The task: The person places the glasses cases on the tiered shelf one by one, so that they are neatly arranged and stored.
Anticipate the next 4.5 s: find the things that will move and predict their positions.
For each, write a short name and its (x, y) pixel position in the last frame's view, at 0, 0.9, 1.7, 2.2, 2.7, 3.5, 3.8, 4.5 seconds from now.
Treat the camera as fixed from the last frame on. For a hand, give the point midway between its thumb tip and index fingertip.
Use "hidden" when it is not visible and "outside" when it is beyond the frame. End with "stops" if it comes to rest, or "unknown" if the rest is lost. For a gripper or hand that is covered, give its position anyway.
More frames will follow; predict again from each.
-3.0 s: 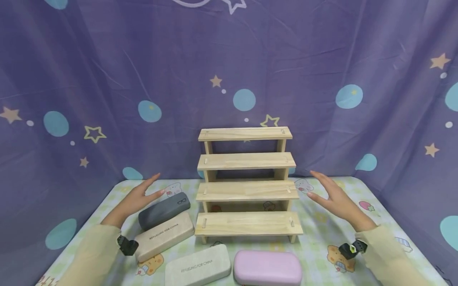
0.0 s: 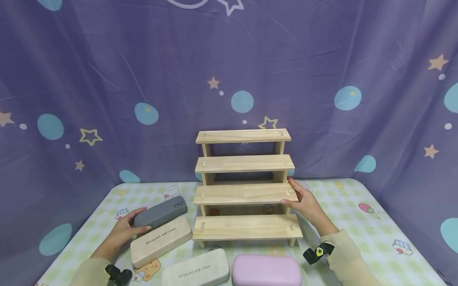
dark grey glasses case: (160, 214) (154, 215) (149, 193) (152, 178) (159, 165) (180, 150) (188, 145) (204, 137)
left hand: (144, 217) (136, 211) (129, 192) (132, 177) (139, 165) (159, 149) (168, 143) (183, 136)

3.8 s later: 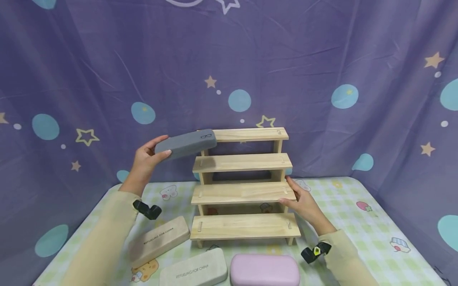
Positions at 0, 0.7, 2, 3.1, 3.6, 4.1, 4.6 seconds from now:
dark grey glasses case: (185, 145) (201, 136) (233, 124) (239, 130) stops
left hand: (165, 143) (180, 135) (213, 121) (220, 124) (218, 123) (188, 135) (165, 178)

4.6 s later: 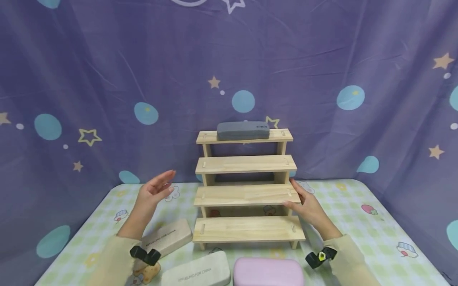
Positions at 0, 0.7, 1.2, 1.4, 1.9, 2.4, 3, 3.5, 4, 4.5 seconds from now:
beige glasses case: (165, 241) (165, 241) (165, 241) (165, 241) (159, 244) (160, 243) (160, 243) (161, 238) (151, 220) (154, 192)
left hand: (168, 180) (142, 222) (135, 233) (135, 236) (140, 243) (142, 245) (142, 246) (140, 237) (129, 219) (130, 193)

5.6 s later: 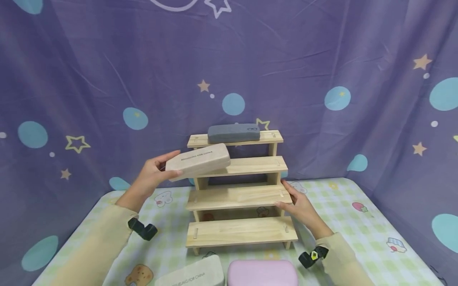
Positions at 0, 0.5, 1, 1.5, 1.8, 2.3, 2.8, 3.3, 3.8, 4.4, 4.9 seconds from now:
beige glasses case: (198, 162) (215, 159) (229, 159) (235, 160) stops
left hand: (176, 161) (194, 156) (208, 156) (215, 156) (215, 158) (216, 159) (209, 159) (189, 180) (177, 221) (177, 260) (178, 273)

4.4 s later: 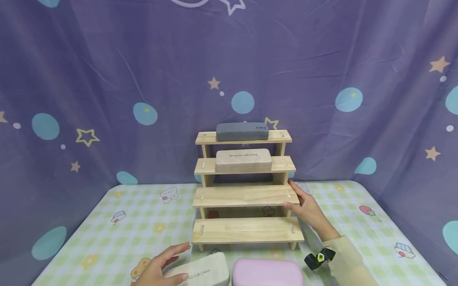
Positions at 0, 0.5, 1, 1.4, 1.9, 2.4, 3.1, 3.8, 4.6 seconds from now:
pale greenish-white glasses case: (196, 273) (196, 273) (197, 272) (194, 273) (193, 272) (191, 262) (205, 237) (224, 211) (240, 194)
left hand: (183, 256) (184, 269) (181, 272) (178, 272) (175, 271) (173, 255) (186, 233) (205, 209) (223, 192)

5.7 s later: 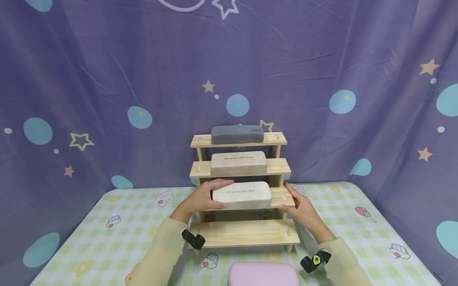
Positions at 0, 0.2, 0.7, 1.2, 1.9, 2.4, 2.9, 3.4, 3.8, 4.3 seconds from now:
left hand: (224, 193) (224, 193) (220, 193) (212, 216) (231, 261) (236, 271) (237, 273) (238, 274) (238, 276) (238, 270)

